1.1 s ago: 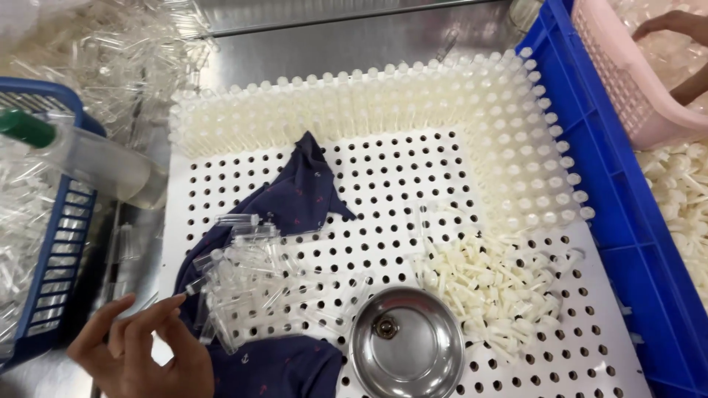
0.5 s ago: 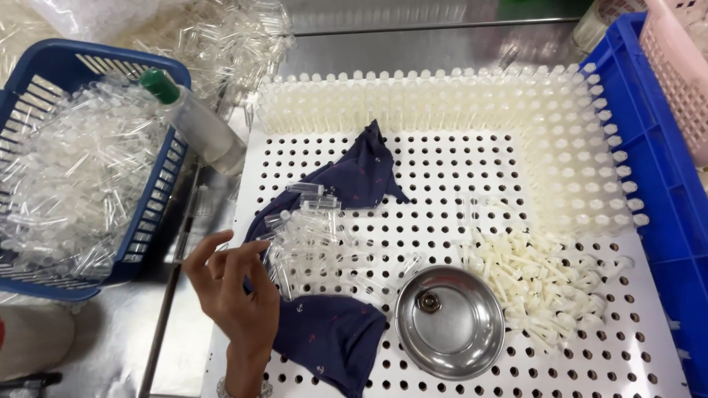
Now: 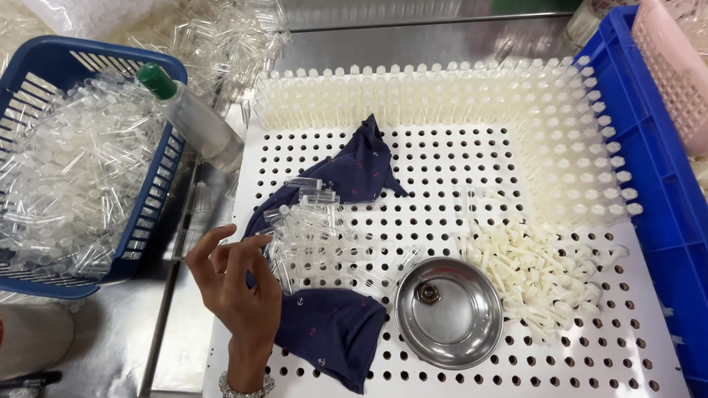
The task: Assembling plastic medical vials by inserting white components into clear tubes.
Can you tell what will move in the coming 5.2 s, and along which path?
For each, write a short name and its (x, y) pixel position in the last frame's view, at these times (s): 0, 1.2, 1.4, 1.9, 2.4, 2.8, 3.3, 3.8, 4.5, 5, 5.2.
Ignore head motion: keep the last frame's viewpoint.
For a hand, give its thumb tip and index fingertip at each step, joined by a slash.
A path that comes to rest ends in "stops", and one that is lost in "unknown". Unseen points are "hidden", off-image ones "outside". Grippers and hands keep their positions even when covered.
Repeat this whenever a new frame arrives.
white plastic insert: hidden hidden hidden hidden hidden (570, 383) (511, 368) outside (529, 375) outside outside
clear plastic tube: hidden hidden hidden hidden hidden hidden hidden hidden (525, 356) (524, 395) outside
left hand: (248, 249)/(265, 237) (237, 249)/(254, 237) (273, 254)/(289, 246) (416, 264)/(433, 256) (434, 243)/(464, 243) (470, 341)/(522, 322) (456, 331)/(492, 301) (471, 348)/(519, 316) (522, 365)/(509, 351) (523, 371)/(534, 378) (527, 374)/(541, 382)
right hand: (619, 62)/(579, 47) (452, 279)/(430, 247) (552, 354)/(540, 318) (555, 355)/(555, 334) (559, 355)/(558, 345) (586, 377)/(557, 385) (516, 373)/(522, 361) outside (536, 379)/(533, 359) outside outside

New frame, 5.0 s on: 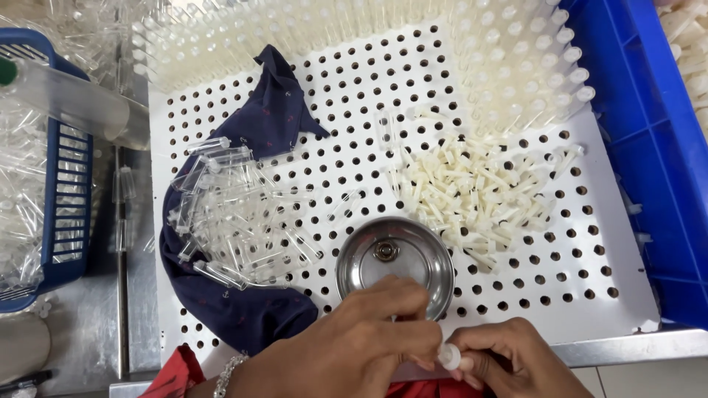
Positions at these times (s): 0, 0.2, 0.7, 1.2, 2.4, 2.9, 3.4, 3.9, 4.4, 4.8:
white plastic insert: hidden hidden hidden hidden (528, 302) (448, 307) (433, 339) hidden hidden hidden
clear plastic tube: (384, 129) (384, 129) (384, 129) (384, 129) hidden (415, 310) (422, 332) hidden hidden hidden
left hand: (406, 344)/(413, 354) (409, 347)/(422, 356) (435, 49)/(434, 44) (387, 25)/outside (378, 298)/(405, 287) (417, 323)/(402, 305) (387, 329)/(397, 337) (423, 14)/(431, 6) (419, 9)/outside (361, 122)/(339, 137)
right hand: (460, 345)/(463, 358) (458, 367)/(473, 388) (471, 281)/(477, 258) (506, 289)/(478, 257) (523, 300)/(520, 294) (471, 308)/(454, 285) (440, 345)/(444, 357) (469, 255)/(478, 239) (501, 285)/(492, 271) (523, 306)/(531, 288)

